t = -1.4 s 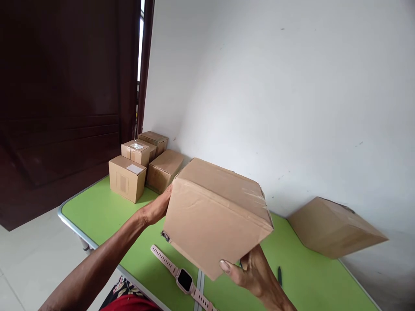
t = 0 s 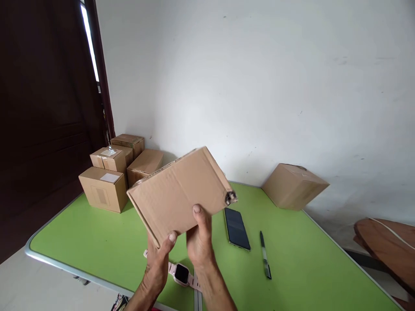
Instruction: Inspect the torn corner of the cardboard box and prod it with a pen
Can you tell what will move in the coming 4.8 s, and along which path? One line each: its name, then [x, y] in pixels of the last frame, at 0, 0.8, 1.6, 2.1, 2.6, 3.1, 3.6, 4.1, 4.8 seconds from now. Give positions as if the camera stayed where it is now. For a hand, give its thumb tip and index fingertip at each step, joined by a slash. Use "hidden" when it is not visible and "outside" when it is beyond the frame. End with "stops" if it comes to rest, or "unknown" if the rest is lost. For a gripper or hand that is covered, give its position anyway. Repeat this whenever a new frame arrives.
cardboard box with torn corner: [182, 195] [185, 243] [188, 250] [183, 256] [187, 257] [180, 250] [187, 240] [186, 234] [179, 217]
left hand: [168, 232]/[164, 214] [158, 224]/[162, 212] [181, 230]/[177, 187] [186, 227]/[186, 196] [170, 237]/[173, 192] [173, 227]/[166, 190] [176, 227]/[165, 211] [177, 214]/[171, 212] [174, 199]/[173, 204]
right hand: [197, 204]/[198, 186] [210, 220]/[202, 194] [189, 230]/[201, 196] [189, 228]/[196, 199] [197, 222]/[190, 199] [193, 211]/[182, 197] unknown

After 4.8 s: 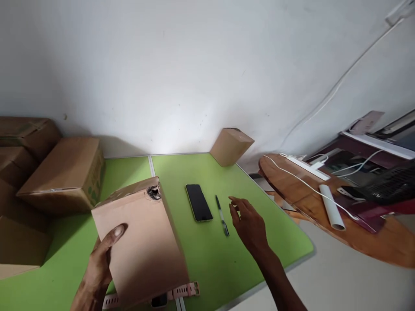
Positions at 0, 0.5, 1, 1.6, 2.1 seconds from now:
cardboard box with torn corner: [141, 242] [152, 252] [175, 294] [156, 303] [145, 306]
black and clear pen: [222, 216] [220, 216] outside outside outside
left hand: [126, 226]/[128, 221] [132, 235]/[130, 234] [147, 295]/[141, 255] outside/[119, 259] outside/[109, 274]
right hand: [230, 207]/[223, 200] [230, 208]/[224, 212] [249, 285]/[242, 274] outside [287, 306]/[270, 289]

